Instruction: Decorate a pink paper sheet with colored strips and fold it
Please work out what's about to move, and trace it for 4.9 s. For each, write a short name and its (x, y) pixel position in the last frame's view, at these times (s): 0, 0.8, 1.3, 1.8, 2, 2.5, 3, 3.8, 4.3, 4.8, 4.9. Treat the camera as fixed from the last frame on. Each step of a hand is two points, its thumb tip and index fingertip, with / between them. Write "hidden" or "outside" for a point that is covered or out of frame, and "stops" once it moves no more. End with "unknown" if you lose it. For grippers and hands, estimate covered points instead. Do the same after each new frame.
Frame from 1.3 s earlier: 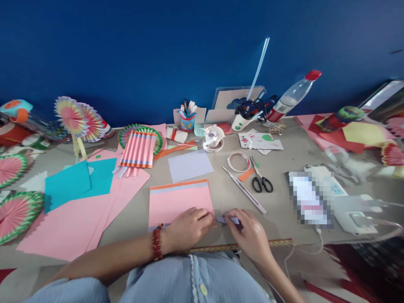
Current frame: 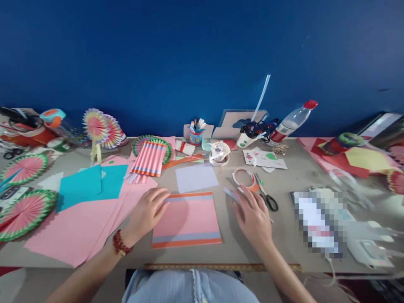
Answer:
pink paper sheet with orange and lavender stripes: (186, 219) (185, 222) (185, 214) (181, 212) (182, 208) (185, 200) stops
left hand: (166, 204)/(171, 195) (165, 198)/(164, 198) (164, 186)/(163, 190) (159, 181)/(164, 180) (153, 177)/(159, 172) (158, 182)/(159, 171) (164, 181)/(166, 171) (171, 230)/(174, 230) (171, 228)/(173, 229) stops
right hand: (237, 204)/(232, 192) (209, 196)/(204, 189) (209, 197)/(204, 190) (210, 194)/(204, 187) (209, 194)/(203, 185) (215, 224)/(205, 214) (210, 222)/(207, 226) stops

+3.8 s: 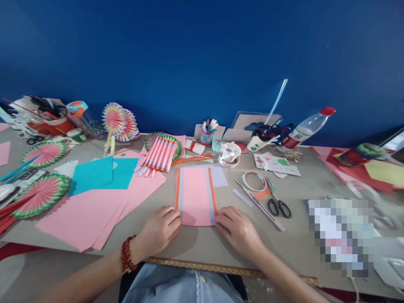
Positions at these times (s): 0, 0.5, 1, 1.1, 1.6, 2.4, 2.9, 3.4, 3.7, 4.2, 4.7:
left hand: (178, 225)/(181, 226) (178, 223)/(180, 225) (177, 222)/(178, 226) (177, 221)/(178, 225) (177, 216)/(177, 220) stops

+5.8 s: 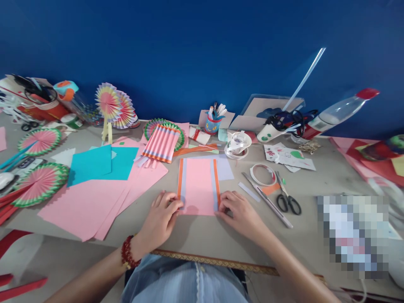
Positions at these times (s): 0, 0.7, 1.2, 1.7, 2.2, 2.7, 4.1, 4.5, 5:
left hand: (174, 210)/(182, 208) (170, 213)/(195, 210) (169, 216)/(196, 212) (185, 237)/(195, 214) unknown
right hand: (218, 212)/(223, 214) (221, 211)/(212, 209) (222, 212)/(207, 212) (223, 211)/(206, 211) (226, 211)/(215, 197) (228, 225)/(217, 214) (201, 218)/(202, 221) (229, 217)/(224, 210) (214, 218)/(210, 219)

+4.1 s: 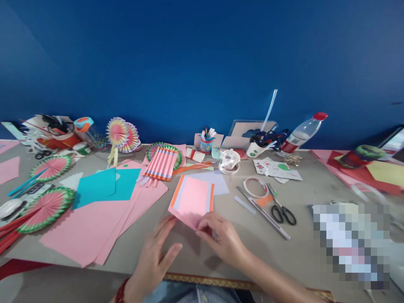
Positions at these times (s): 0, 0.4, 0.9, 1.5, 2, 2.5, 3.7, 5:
left hand: (175, 242)/(176, 221) (170, 227)/(182, 214) (201, 232)/(205, 226) (178, 229)/(181, 228) (179, 219)/(176, 224) stops
right hand: (199, 231)/(200, 234) (223, 226)/(218, 219) (212, 232)/(208, 233) (217, 231)/(213, 231) (213, 223)/(211, 224) (207, 219)/(208, 223) (208, 220)/(210, 223) (215, 222)/(219, 224)

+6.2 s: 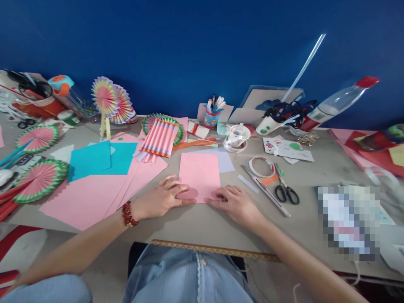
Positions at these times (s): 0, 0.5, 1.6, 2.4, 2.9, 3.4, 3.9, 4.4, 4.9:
pink paper sheet with orange and lavender stripes: (199, 178) (199, 178) (200, 178) (196, 177) (205, 170) (202, 178) stops
left hand: (175, 200)/(196, 201) (170, 220)/(182, 201) (179, 249)/(191, 208) (174, 213)/(178, 214) (188, 195)/(204, 182) (189, 201)/(196, 197) (182, 203)/(181, 205) (181, 194)/(180, 201) (179, 196)/(178, 198)
right hand: (221, 201)/(206, 201) (223, 202)/(207, 201) (235, 210)/(220, 203) (205, 201)/(204, 204) (209, 208)/(204, 205) (217, 203)/(212, 203) (219, 207)/(215, 207) (219, 198)/(222, 203) (216, 197)/(222, 200)

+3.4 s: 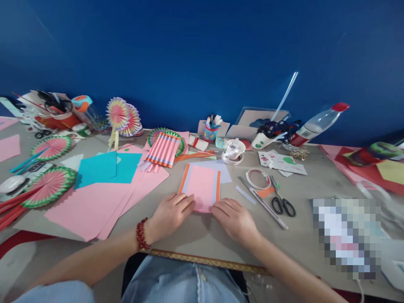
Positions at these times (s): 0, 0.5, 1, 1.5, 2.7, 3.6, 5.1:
left hand: (188, 210)/(195, 206) (181, 211)/(181, 214) (181, 203)/(180, 209) (179, 205)/(177, 207) (179, 206)/(177, 207) (179, 205)/(178, 206) (185, 214)/(202, 214)
right hand: (215, 211)/(211, 212) (217, 216)/(213, 216) (217, 208)/(220, 213) (214, 207)/(221, 210) (214, 208)/(221, 210) (217, 207)/(221, 209) (218, 214)/(204, 213)

